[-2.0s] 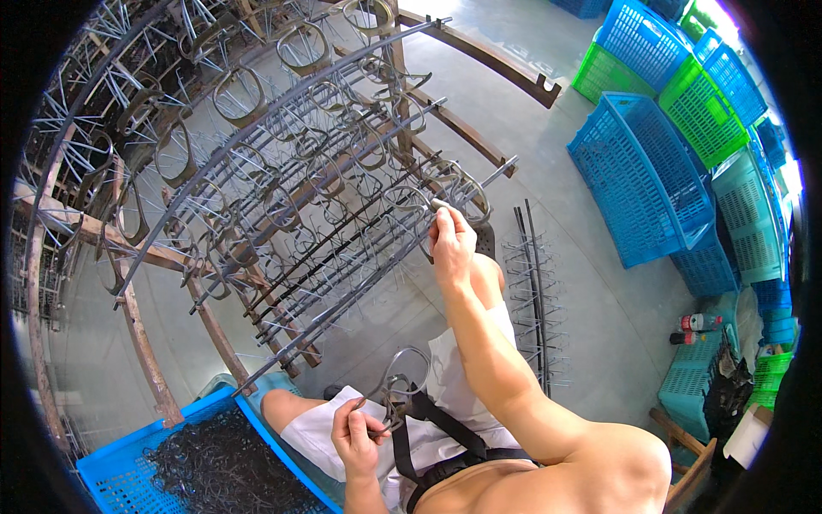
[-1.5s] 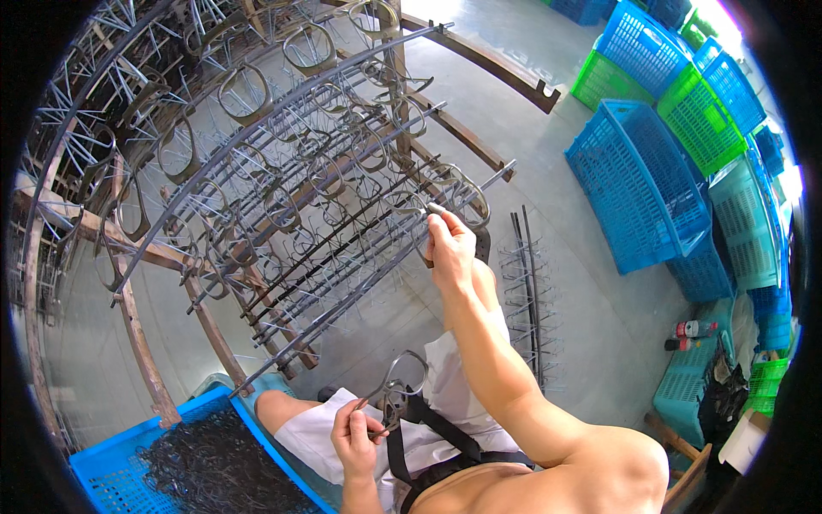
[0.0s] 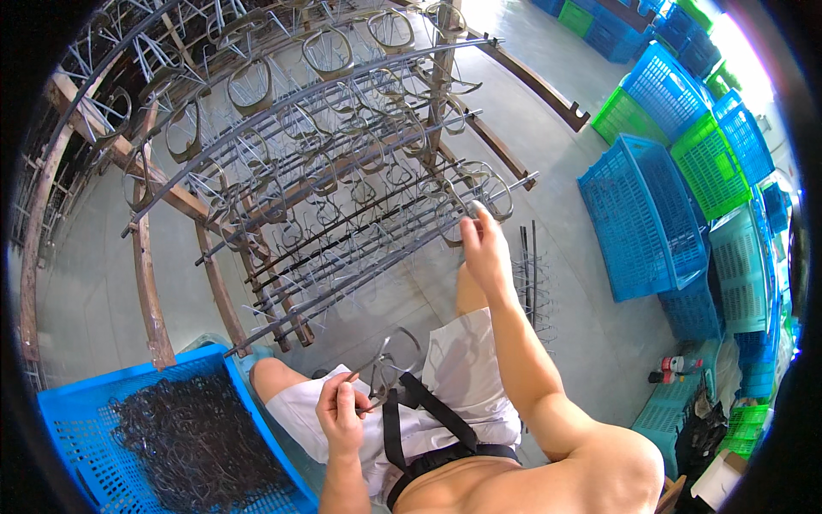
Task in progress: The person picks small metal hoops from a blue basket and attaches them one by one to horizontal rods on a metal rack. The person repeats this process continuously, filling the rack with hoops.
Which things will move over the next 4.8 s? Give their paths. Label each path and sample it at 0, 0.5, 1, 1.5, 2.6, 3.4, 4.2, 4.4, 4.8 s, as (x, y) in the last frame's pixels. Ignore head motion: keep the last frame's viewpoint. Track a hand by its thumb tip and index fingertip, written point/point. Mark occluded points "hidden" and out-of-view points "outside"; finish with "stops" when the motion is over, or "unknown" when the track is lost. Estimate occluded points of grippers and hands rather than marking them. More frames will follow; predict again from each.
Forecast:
eyeglass-shaped metal hoop: (460, 213) (425, 249) (418, 237) (391, 241) (403, 238) stops
eyeglass-shaped metal hoop: (384, 364) (354, 386) (362, 387) (362, 381) (350, 336) (366, 256) (348, 263) stops
left hand: (344, 384)/(354, 377) (340, 387)/(332, 377) (349, 392)/(342, 384) (341, 388)/(334, 378) (309, 377)/(320, 366) (250, 417)/(233, 419) (245, 438)/(241, 434) (226, 433)/(221, 429) (214, 425)/(204, 418)
right hand: (466, 219)/(474, 205) (431, 242)/(426, 233) (425, 222)/(420, 216) (403, 233)/(405, 221) (378, 339)/(382, 295) (382, 249)/(380, 241) (358, 255)/(361, 241) stops

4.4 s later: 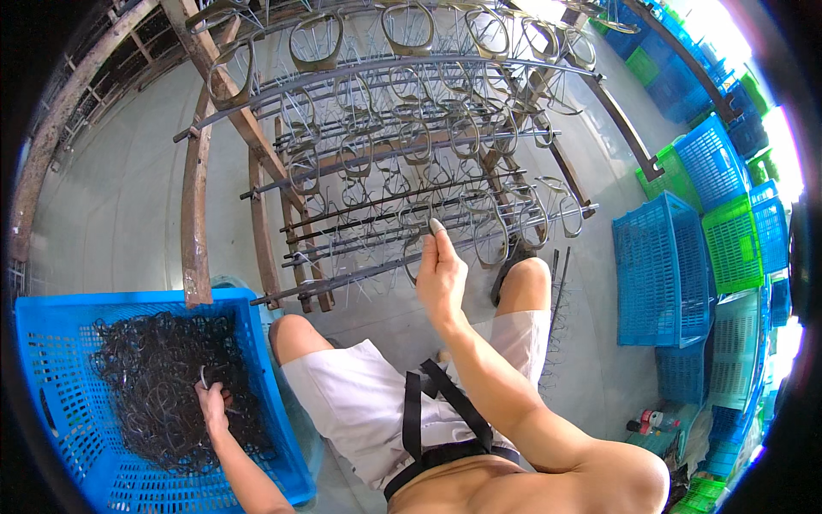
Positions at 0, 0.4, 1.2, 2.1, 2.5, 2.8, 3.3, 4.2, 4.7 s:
eyeglass-shaped metal hoop: (421, 243) (415, 238) (441, 245) stops
eyeglass-shaped metal hoop: (209, 388) (212, 380) (345, 317) (384, 257) (372, 253) (377, 253) (387, 246) (395, 264) (395, 264)
eyeglass-shaped metal hoop: hidden hidden hidden hidden hidden (247, 405) (220, 401) (326, 268) (335, 268)
left hand: (217, 386)/(212, 381) (210, 377)/(199, 366) (351, 348)/(342, 334) (245, 395)/(234, 390) (255, 401)/(257, 401) (255, 400)/(253, 402) (199, 417)/(198, 410) (304, 280)/(310, 273) (299, 281)/(307, 279)
right hand: (428, 238)/(434, 223) (427, 237)/(430, 222) (367, 340)/(366, 316) (394, 246)/(393, 233) (372, 253)/(381, 236) (380, 253)/(387, 238) (385, 262)/(390, 243) (341, 273)/(348, 255) (347, 269)/(357, 251)

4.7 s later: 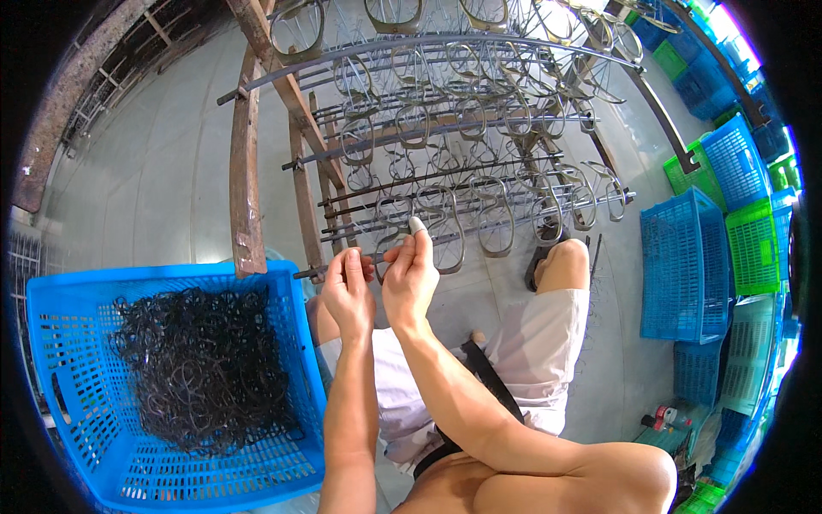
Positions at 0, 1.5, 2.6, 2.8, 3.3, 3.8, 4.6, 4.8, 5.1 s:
eyeglass-shaped metal hoop: (392, 239) (378, 239) (387, 274) stops
eyeglass-shaped metal hoop: hidden hidden hidden hidden (229, 353) (468, 317) (621, 198) stops
eyeglass-shaped metal hoop: hidden hidden hidden hidden (234, 370) (437, 374) (527, 315) (527, 317) (518, 318)
left hand: (352, 252)/(359, 250) (367, 251)/(374, 261) (286, 338)/(255, 340) (278, 325)/(255, 331) (214, 372)/(229, 355) (435, 390)/(444, 336) (522, 314)/(518, 311) (524, 319)/(520, 312) (514, 321)/(512, 313)
right hand: (404, 240)/(413, 223) (389, 251)/(393, 227) (422, 370)/(420, 358) (410, 370)/(407, 357) (345, 377)/(343, 360) (507, 297)/(486, 304) (623, 207)/(620, 203) (621, 203)/(616, 199) (616, 203)/(610, 196)

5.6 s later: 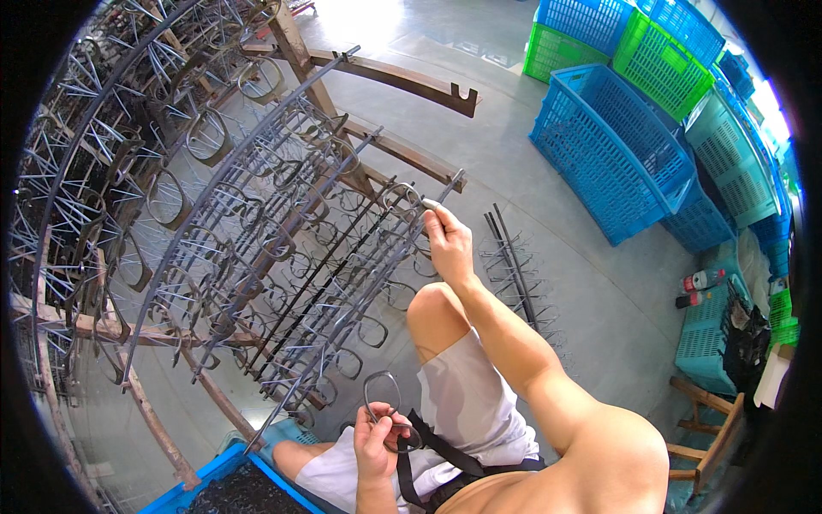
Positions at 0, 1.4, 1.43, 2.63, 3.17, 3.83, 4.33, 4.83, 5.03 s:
eyeglass-shaped metal hoop: (389, 411) (396, 404) (397, 404) (400, 412) (388, 235) (392, 237) (378, 242) (378, 241) (387, 233)
eyeglass-shaped metal hoop: hidden hidden hidden hidden hidden hidden (276, 507) (264, 512) outside
left hand: (386, 420)/(384, 409) (400, 420)/(395, 404) (399, 420)/(395, 405) (398, 419)/(385, 403) (296, 498)/(286, 507) (276, 505)/(273, 509) (260, 508)/(256, 500) (258, 513)/(253, 509) outside
right hand: (427, 214)/(426, 206) (428, 204)/(426, 199) (429, 203)/(426, 198) (398, 408)/(375, 389) (404, 234)/(397, 229) (401, 236)/(393, 228) (386, 246)/(379, 238) (383, 244)/(382, 233) (391, 237)/(389, 233)

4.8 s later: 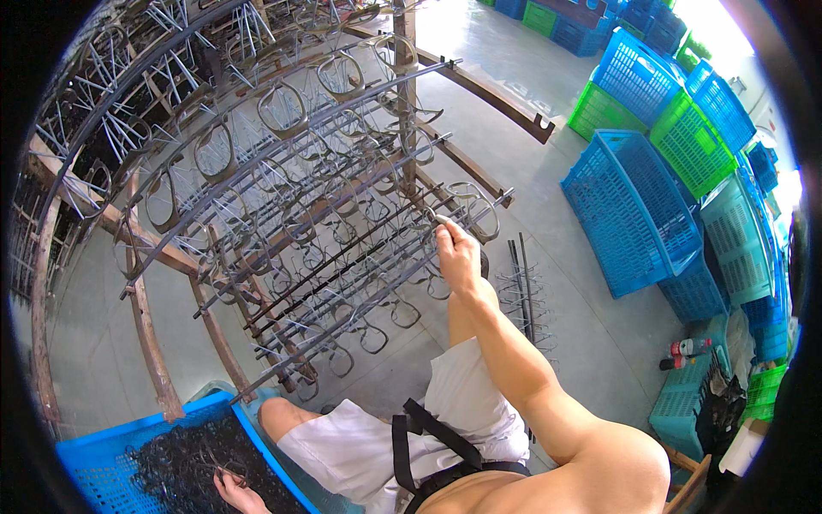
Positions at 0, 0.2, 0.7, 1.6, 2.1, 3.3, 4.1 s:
eyeglass-shaped metal hoop: (432, 226) (440, 222) (454, 242) (444, 235) stops
eyeglass-shaped metal hoop: (229, 473) (220, 473) (236, 442) (417, 269) (395, 264) (387, 271) (401, 269)
eyeglass-shaped metal hoop: hidden (225, 478) (284, 458) (343, 395) (340, 391) (344, 388) (348, 382)
left hand: (222, 473)/(216, 468) (215, 480)/(211, 474) (249, 472)/(247, 463) (330, 420)/(332, 410) (329, 414)/(334, 405) (333, 410)/(337, 402) (341, 403)/(341, 391)
right hand: (440, 228)/(439, 219) (448, 224)/(444, 221) (434, 264)/(451, 243) (427, 279)/(432, 258) (416, 258)/(408, 252) (403, 269)/(397, 258) (411, 289)/(424, 261)

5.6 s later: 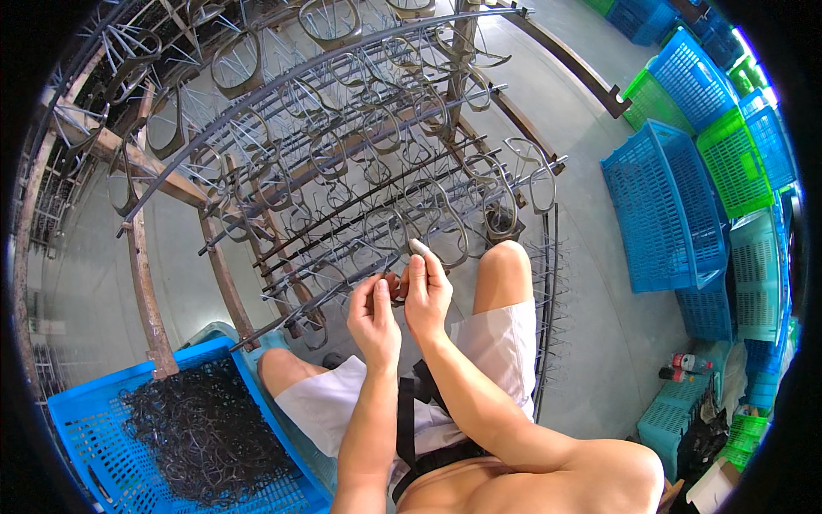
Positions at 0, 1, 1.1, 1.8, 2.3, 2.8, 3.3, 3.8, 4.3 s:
eyeglass-shaped metal hoop: (392, 252) (383, 247) (376, 247) (378, 253) (415, 247) (432, 235) (421, 239) (410, 242) (399, 246)
left hand: (379, 284)/(380, 276) (378, 285)/(381, 276) (373, 284)/(381, 278) (380, 280)/(389, 279) (393, 267)/(404, 266) (242, 395)/(241, 397) (259, 444)/(239, 449) (270, 455)/(265, 448) (268, 462)/(257, 454)
right hand: (412, 260)/(410, 243) (402, 254)/(398, 239) (394, 257)/(393, 242) (396, 257)/(395, 240) (419, 243)/(413, 251) (438, 233)/(433, 226) (413, 321)/(422, 286) (387, 384)/(379, 367) (366, 398)/(361, 386)

